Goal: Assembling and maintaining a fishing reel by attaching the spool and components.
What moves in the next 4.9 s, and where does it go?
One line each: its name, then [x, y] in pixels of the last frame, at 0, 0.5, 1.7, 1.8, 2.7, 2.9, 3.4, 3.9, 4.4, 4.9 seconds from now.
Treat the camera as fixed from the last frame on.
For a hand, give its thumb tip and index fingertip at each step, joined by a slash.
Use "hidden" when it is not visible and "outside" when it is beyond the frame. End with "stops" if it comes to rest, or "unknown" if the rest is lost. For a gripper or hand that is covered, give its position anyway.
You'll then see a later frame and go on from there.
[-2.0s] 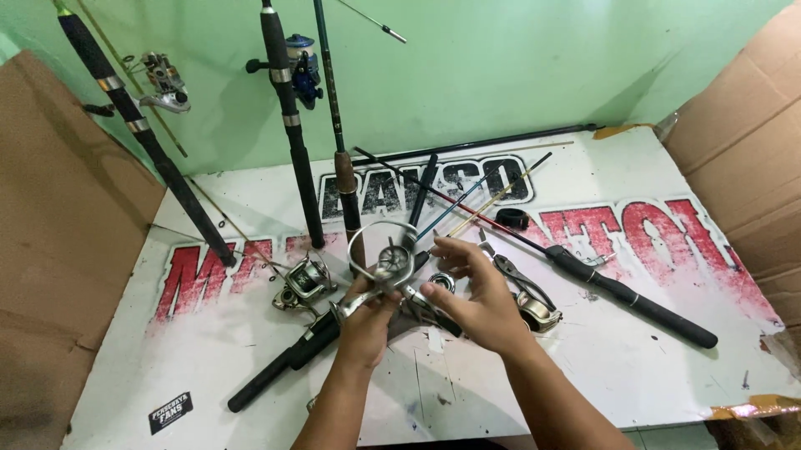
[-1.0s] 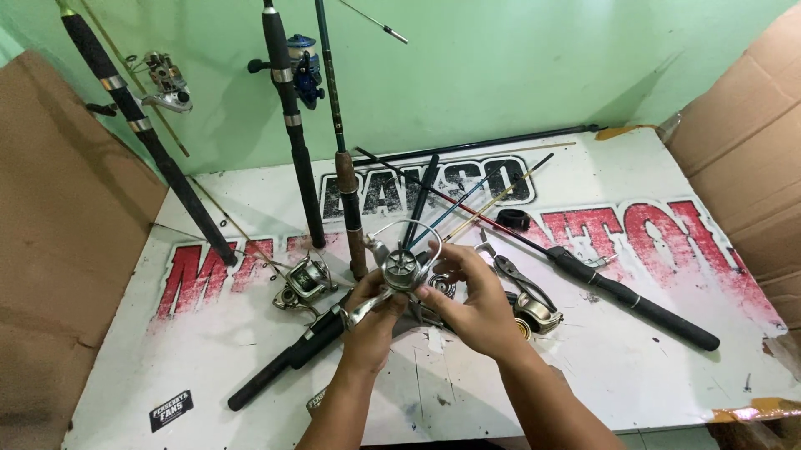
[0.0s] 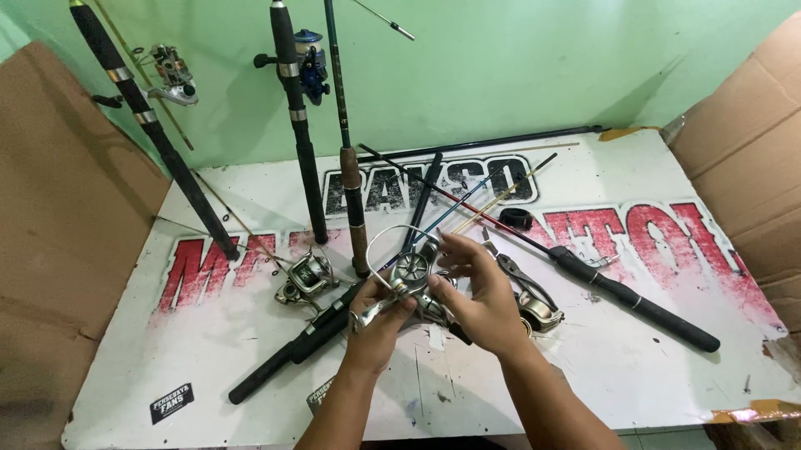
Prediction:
silver spinning reel body: [407, 278] [393, 268] [393, 272] [393, 275] [401, 287] [403, 287] [404, 282] [400, 279] [405, 284] [380, 286]
left hand: [413, 303]/[403, 271] [400, 288]/[393, 267] [404, 302]/[380, 288] [403, 306]/[381, 291] [400, 304]/[390, 281] [408, 306]/[391, 283] [408, 306]/[394, 281] [408, 303]/[387, 275] [420, 307]/[395, 285] [392, 288]/[398, 291]
right hand: [431, 283]/[439, 239] [417, 323]/[421, 327] [447, 304]/[446, 289] [444, 314]/[444, 293] [450, 281]/[447, 275] [442, 286]/[440, 282] [426, 329]/[426, 325] [419, 314]/[422, 290] [424, 286]/[437, 252] [479, 290]/[482, 280]

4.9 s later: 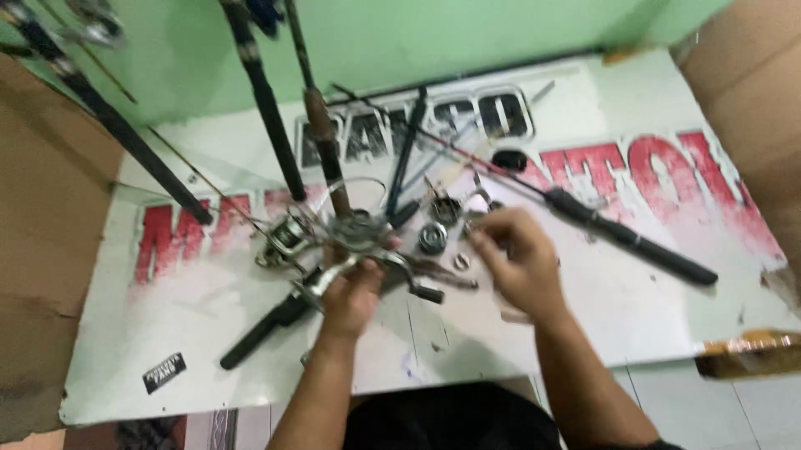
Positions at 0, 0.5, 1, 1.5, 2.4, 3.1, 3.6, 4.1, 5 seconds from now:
silver spinning reel body: [357, 243] [347, 257] [363, 260] [390, 261] [389, 258] [385, 255] [388, 255] stops
black reel spool: [432, 238] [430, 234] [440, 209] [428, 209] [418, 236] [393, 266] [386, 275] [380, 276] [375, 276]
left hand: [370, 244]/[377, 247] [343, 269]/[351, 243] [355, 277]/[354, 239] [409, 287]/[379, 237] [408, 290]/[380, 236] [387, 281]/[389, 225] [382, 252]/[397, 239] [380, 247]/[400, 243] [381, 244]/[400, 246]
right hand: [467, 238]/[471, 226] [436, 258]/[431, 225] [445, 225]/[455, 184] [459, 199]/[439, 165] [414, 242]/[411, 198] [402, 272]/[393, 224] [405, 277]/[392, 238] stops

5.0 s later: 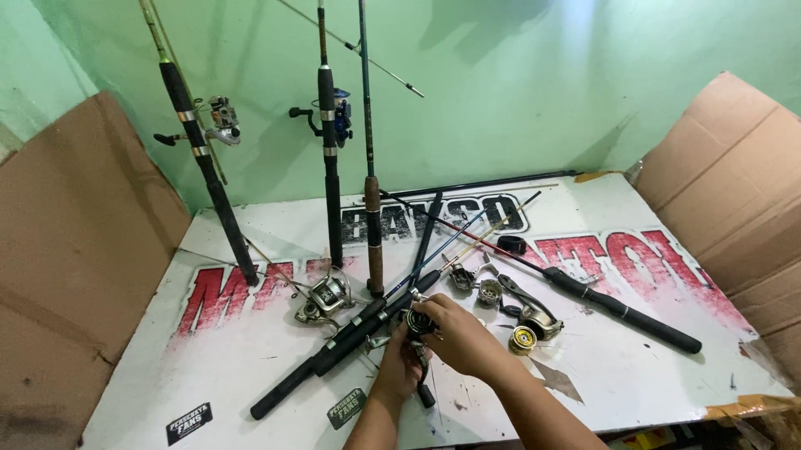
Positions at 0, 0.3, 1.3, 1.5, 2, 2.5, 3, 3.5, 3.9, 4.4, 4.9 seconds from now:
silver spinning reel body: [412, 331] [413, 333] [408, 335] [392, 336] [411, 336] [409, 332] [418, 345] stops
black reel spool: [419, 320] [421, 321] [409, 321] [389, 323] [409, 322] [409, 319] [426, 333] stops
small silver drag knob: [476, 336] [476, 336] [476, 336] [476, 336] [476, 336] [458, 330] [437, 322] stops
left hand: [402, 323]/[418, 326] [401, 325]/[420, 328] [394, 333]/[405, 322] [374, 336]/[397, 327] [391, 334]/[411, 324] [390, 331]/[414, 318] [415, 345]/[418, 330] [416, 351]/[421, 330] stops
right hand: [427, 340]/[415, 308] [427, 340]/[415, 308] [447, 325]/[432, 305] [489, 298]/[486, 279] [481, 320]/[478, 303] [478, 343]/[469, 328] [443, 322]/[434, 307] [446, 328]/[440, 312] [443, 321]/[435, 311] [447, 327]/[444, 311] [445, 329]/[440, 309]

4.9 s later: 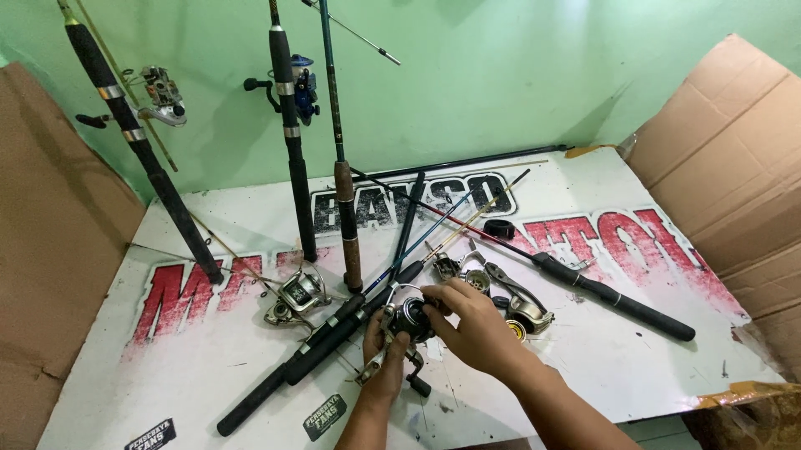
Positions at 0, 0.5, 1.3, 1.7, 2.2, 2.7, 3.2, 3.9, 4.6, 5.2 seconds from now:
silver spinning reel body: [400, 328] [400, 328] [399, 328] [397, 332] [394, 335] [394, 337] [391, 333] [387, 333] stops
small silver drag knob: [419, 309] [420, 311] [422, 310] [425, 317] [422, 318] [426, 322] [423, 315] [426, 318] [431, 325] [432, 323]
left hand: [403, 334]/[398, 310] [404, 334]/[400, 312] [404, 338]/[396, 312] [403, 344]/[392, 313] [404, 345]/[393, 314] [405, 347]/[394, 317] [407, 343]/[389, 313] [404, 347]/[385, 314] [409, 353]/[390, 320] [401, 357]/[386, 320]
right hand: [429, 314]/[423, 293] [428, 312]/[422, 296] [430, 314]/[427, 294] [433, 321]/[428, 298] [433, 327]/[426, 304] [436, 326]/[429, 304] [436, 313]/[430, 293] [440, 327]/[427, 307] [437, 326]/[437, 312] [431, 337]/[431, 314]

